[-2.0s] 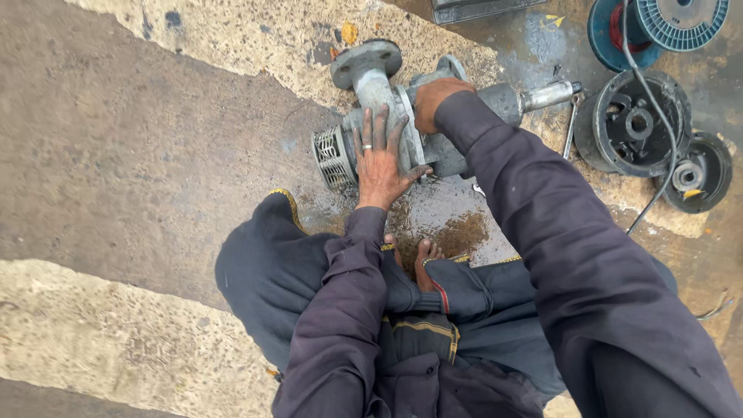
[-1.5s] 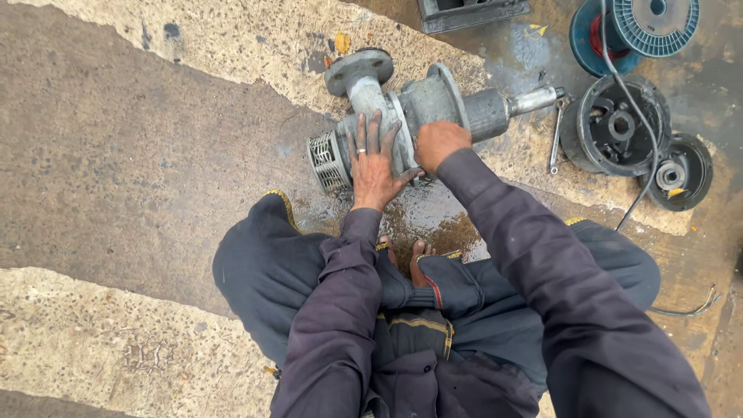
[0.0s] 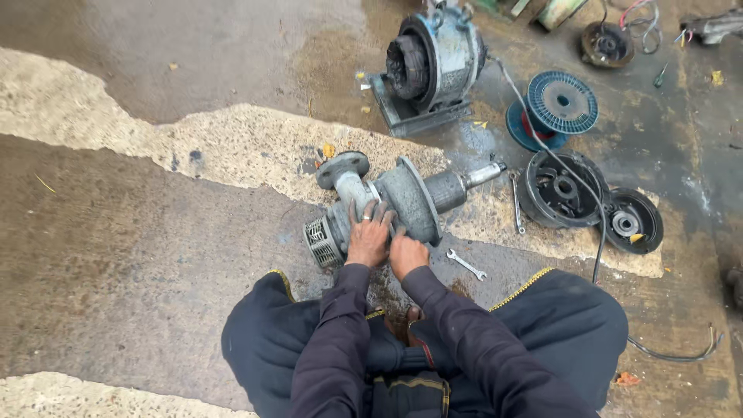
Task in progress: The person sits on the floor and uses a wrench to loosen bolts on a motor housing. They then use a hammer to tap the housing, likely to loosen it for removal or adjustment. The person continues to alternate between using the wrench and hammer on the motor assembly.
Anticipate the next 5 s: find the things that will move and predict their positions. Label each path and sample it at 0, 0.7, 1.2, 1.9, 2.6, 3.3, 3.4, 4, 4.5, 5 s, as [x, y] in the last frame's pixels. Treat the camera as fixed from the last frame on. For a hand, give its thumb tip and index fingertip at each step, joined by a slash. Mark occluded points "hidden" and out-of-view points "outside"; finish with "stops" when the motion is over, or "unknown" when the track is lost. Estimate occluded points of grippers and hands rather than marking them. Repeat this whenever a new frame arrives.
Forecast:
dark steel wrench: [396, 233] [390, 243] [388, 240] [401, 236] [405, 210] [370, 178] [385, 181] [377, 209] [385, 229] [405, 202]
left hand: [395, 235]/[391, 213] [385, 252]/[385, 223] [380, 251]/[386, 206] [385, 257]/[384, 201] [400, 253]/[378, 197] [399, 249]/[375, 200] [398, 249]/[377, 200] [374, 216]/[367, 196] [372, 213]/[367, 194] [373, 223]/[369, 197]
right hand: [399, 240]/[404, 234] [386, 248]/[396, 257] [385, 240]/[391, 243] [406, 240]/[404, 249] [403, 208]/[405, 205] [364, 179]/[376, 188] [374, 173]/[376, 187] [376, 219]/[371, 221] [386, 238]/[388, 250] [405, 163]/[412, 178]

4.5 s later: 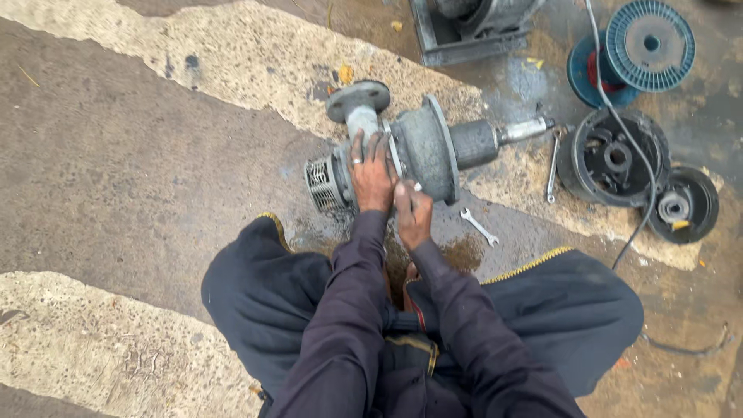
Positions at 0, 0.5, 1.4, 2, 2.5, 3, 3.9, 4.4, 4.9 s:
dark steel wrench: [401, 176] [428, 150] [414, 153] [415, 192] [426, 131] [406, 128] [446, 256] [412, 152] [407, 145]
right hand: [400, 187]/[400, 200] [436, 103]/[441, 123] [420, 109]/[420, 126] [426, 185]/[423, 202] [430, 74]/[436, 94] [401, 79]/[403, 94] [463, 233]/[462, 255] [418, 104]/[422, 120] [410, 89]/[409, 110]

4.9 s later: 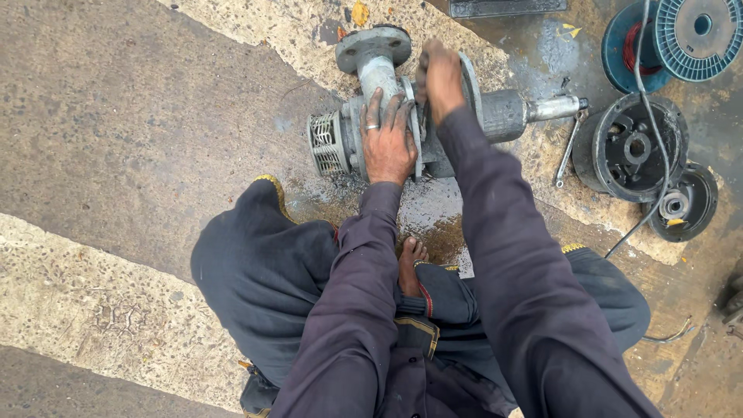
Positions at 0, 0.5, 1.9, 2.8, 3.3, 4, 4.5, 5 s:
dark steel wrench: [423, 107] [442, 122] [414, 140] [430, 99] [410, 111] [420, 120] [420, 160] [457, 147]
right hand: [436, 39]/[431, 65] [462, 84]/[462, 109] [421, 175]/[405, 176] [430, 35]/[429, 57] [390, 44]/[393, 43] [436, 93]/[422, 112] [428, 178]/[419, 185] [519, 129]/[503, 160]

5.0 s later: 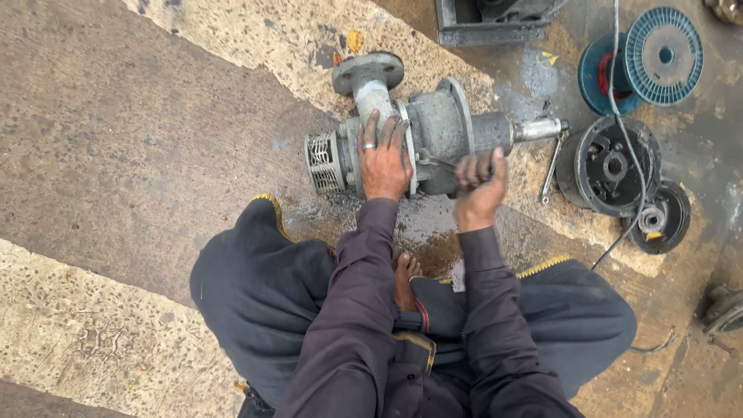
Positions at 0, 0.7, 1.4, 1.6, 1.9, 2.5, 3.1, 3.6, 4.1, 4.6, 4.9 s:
dark steel wrench: [449, 166] [423, 122] [425, 185] [424, 180] [425, 187] [495, 156] [434, 125] [424, 131] [420, 128] [419, 186] [422, 181]
right hand: [507, 150]/[492, 178] [423, 63]/[427, 88] [434, 204]/[421, 211] [430, 196]/[421, 211] [422, 201]/[430, 188] [513, 154]/[514, 156] [442, 73]/[436, 94] [432, 77]/[424, 90] [427, 87]/[421, 104] [429, 211]/[424, 197] [418, 210]/[418, 203]

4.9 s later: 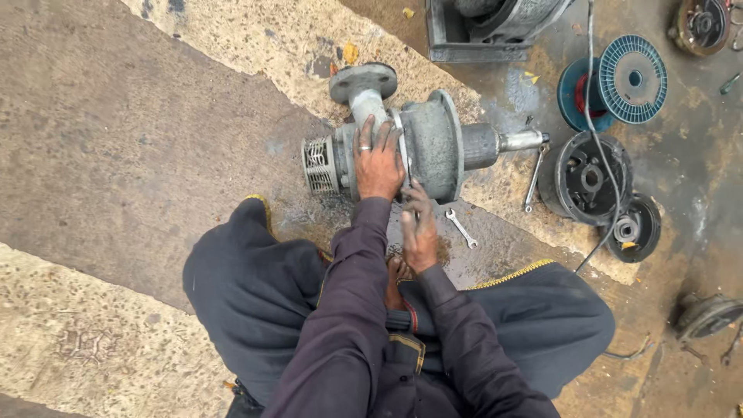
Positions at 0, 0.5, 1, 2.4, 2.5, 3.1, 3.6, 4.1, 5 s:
dark steel wrench: [411, 186] [444, 162] [417, 137] [414, 181] [414, 185] [432, 181] [424, 128] [413, 138] [553, 196]
left hand: [395, 153]/[397, 130] [397, 155]/[398, 132] [396, 157]/[398, 132] [395, 157]/[399, 133] [396, 156]/[400, 134] [395, 156]/[398, 133] [396, 156]/[399, 132] [397, 160]/[400, 135] [385, 182]/[394, 163]
right hand: [407, 214]/[407, 208] [468, 158]/[467, 146] [413, 96]/[409, 90] [430, 177]/[435, 155] [421, 204]/[414, 196] [454, 189]/[450, 182] [428, 86]/[424, 79] [408, 89]/[403, 84] [579, 202]/[573, 206]

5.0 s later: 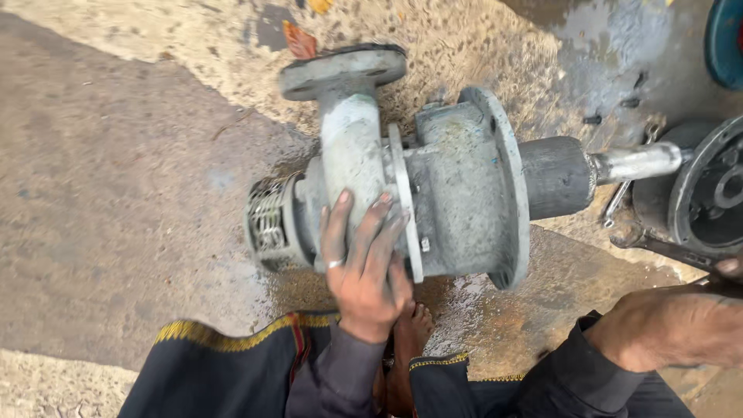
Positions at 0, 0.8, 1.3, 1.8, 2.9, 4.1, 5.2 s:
dark steel wrench: [679, 252] [575, 249] [478, 237] [513, 234] [444, 135] [445, 142] hidden
left hand: [387, 246]/[400, 216] [383, 236]/[398, 206] [399, 195]/[408, 165] [409, 173]/[414, 144] [400, 189]/[408, 164] [396, 192]/[406, 168] [396, 181]/[398, 153]
right hand: [737, 285]/[716, 277] [587, 257]/[574, 217] [500, 260]/[502, 236] [545, 240]/[541, 218] [437, 69]/[449, 109] [441, 70]/[451, 107] [407, 148]/[422, 142]

